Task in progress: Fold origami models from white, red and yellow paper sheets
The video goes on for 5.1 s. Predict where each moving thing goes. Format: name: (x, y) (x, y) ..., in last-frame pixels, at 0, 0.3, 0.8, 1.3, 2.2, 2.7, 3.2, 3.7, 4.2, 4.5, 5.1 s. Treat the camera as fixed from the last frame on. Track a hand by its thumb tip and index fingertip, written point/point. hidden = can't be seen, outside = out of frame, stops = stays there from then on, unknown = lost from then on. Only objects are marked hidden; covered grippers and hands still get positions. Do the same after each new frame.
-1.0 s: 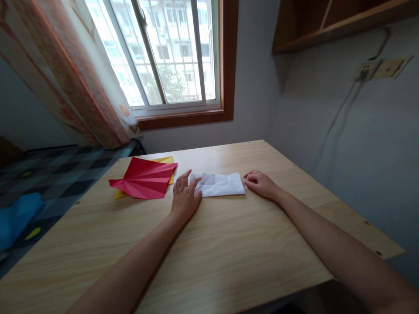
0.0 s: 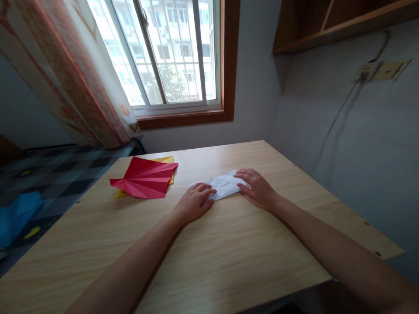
white paper sheet: (219, 187) (226, 196) (226, 198) (227, 197) (227, 194) (222, 189) (220, 189) (221, 188) (224, 192) stops
left hand: (213, 200)/(217, 192) (221, 206)/(227, 203) (225, 210)/(226, 193) (226, 211)/(227, 193) (217, 207)/(221, 195) (213, 201)/(220, 198) (211, 201)/(217, 192) (216, 202)/(217, 190) (211, 198)/(219, 192) (215, 204)/(220, 193) (217, 204)/(221, 195)
right hand: (238, 184)/(233, 178) (228, 196)/(223, 185) (227, 201)/(224, 187) (226, 201)/(224, 186) (239, 189)/(234, 182) (240, 189)/(236, 185) (246, 189)/(237, 192) (244, 188)/(236, 190) (243, 191)/(231, 190) (243, 191)/(232, 191) (234, 198)/(231, 191)

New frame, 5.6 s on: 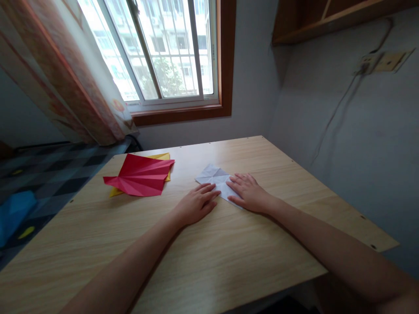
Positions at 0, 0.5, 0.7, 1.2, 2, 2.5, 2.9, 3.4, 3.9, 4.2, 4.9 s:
left hand: (216, 203)/(221, 193) (205, 191)/(202, 182) (209, 196)/(211, 180) (218, 208)/(224, 196) (216, 204)/(220, 196) (212, 197)/(214, 199) (209, 191)/(207, 196) (210, 195)/(209, 197) (207, 192)/(205, 196) (206, 193)/(205, 194) (204, 189)/(208, 173)
right hand: (229, 198)/(226, 185) (229, 198)/(225, 184) (229, 198)/(226, 184) (230, 197)/(226, 184) (226, 201)/(226, 201) (227, 204)/(222, 196) (232, 185)/(237, 158) (229, 193)/(226, 191) (230, 184)/(232, 194) stops

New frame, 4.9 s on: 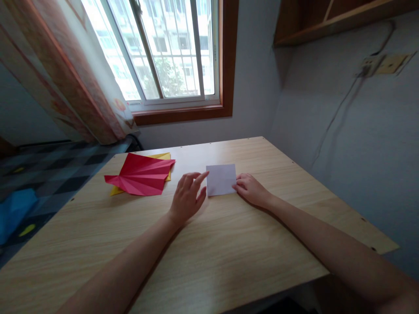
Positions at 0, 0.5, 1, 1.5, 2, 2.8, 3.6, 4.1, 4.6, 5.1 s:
white paper sheet: (221, 180) (221, 183) (221, 183) (220, 184) (221, 191) (220, 192) stops
left hand: (205, 189)/(209, 173) (219, 204)/(226, 195) (218, 205)/(223, 194) (218, 204)/(222, 194) (216, 202)/(220, 196) (216, 202)/(215, 187) (213, 203)/(209, 184) stops
right hand: (233, 186)/(235, 193) (233, 189)/(235, 192) (234, 189)/(236, 187) (229, 196)/(224, 186) (230, 197)/(225, 194) (228, 199)/(221, 188) unknown

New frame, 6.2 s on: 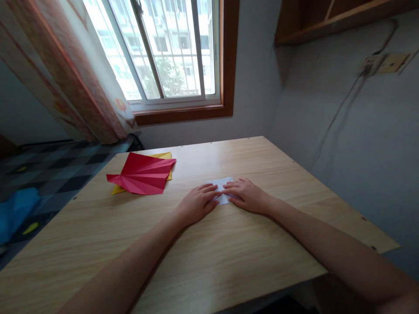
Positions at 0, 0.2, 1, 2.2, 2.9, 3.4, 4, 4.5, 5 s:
white paper sheet: (221, 191) (222, 191) (223, 190) (223, 187) (224, 185) (223, 188) (217, 183) (219, 182) (218, 187)
left hand: (218, 202)/(223, 194) (218, 202)/(222, 194) (215, 199)/(222, 194) (216, 200)/(213, 187) (214, 196)/(215, 190) (210, 190)/(210, 191) (207, 185)/(202, 182) (208, 185)/(203, 182) (210, 198)/(215, 182)
right hand: (230, 198)/(221, 194) (232, 195)/(228, 196) (232, 193)/(226, 190) (232, 192)/(234, 177) (234, 186)/(235, 176) (237, 184)/(237, 182) (238, 191)/(224, 180) (233, 184)/(228, 180) (231, 184)/(231, 187)

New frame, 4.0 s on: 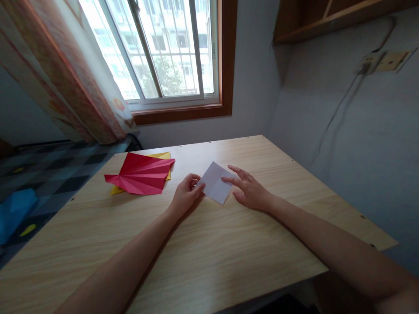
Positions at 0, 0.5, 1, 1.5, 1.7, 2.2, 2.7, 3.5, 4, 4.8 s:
left hand: (206, 184)/(201, 182) (207, 185)/(202, 182) (209, 198)/(215, 181) (210, 200)/(215, 175) (216, 198)/(221, 184) (213, 185)/(212, 185) (214, 186)/(210, 184) (213, 185)/(215, 180) (217, 184)/(219, 181) (213, 181)/(218, 180)
right hand: (238, 191)/(223, 180) (232, 184)/(227, 179) (230, 184)/(231, 186) (230, 181)/(235, 188) (231, 180)/(238, 188) (227, 184)/(234, 184) (227, 183)/(228, 178) (224, 188)/(220, 183) (221, 192)/(221, 191) (216, 192)/(225, 183)

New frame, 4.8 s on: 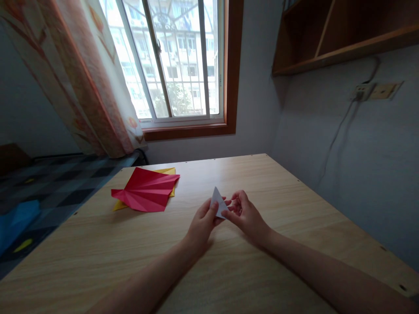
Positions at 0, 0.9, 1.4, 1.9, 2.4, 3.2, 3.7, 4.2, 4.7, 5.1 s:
white paper sheet: (218, 204) (220, 201) (222, 209) (218, 206) (216, 205) (221, 210) (223, 213) (229, 205) (233, 207) (233, 214)
left hand: (220, 200)/(224, 199) (222, 203)/(220, 197) (225, 206)/(226, 201) (214, 203)/(224, 204) (211, 202)/(221, 203) (212, 202)/(217, 204) (214, 200)/(219, 203) (225, 208)/(226, 204) (228, 214)/(229, 207) (225, 208)/(227, 201)
right hand: (222, 212)/(231, 203) (225, 211)/(235, 225) (225, 213)/(230, 221) (236, 204)/(228, 199) (236, 210)/(229, 211) (233, 212)/(228, 198) (235, 207)/(234, 205) (238, 197)/(238, 198) (242, 192)/(242, 187) (239, 198)/(238, 188)

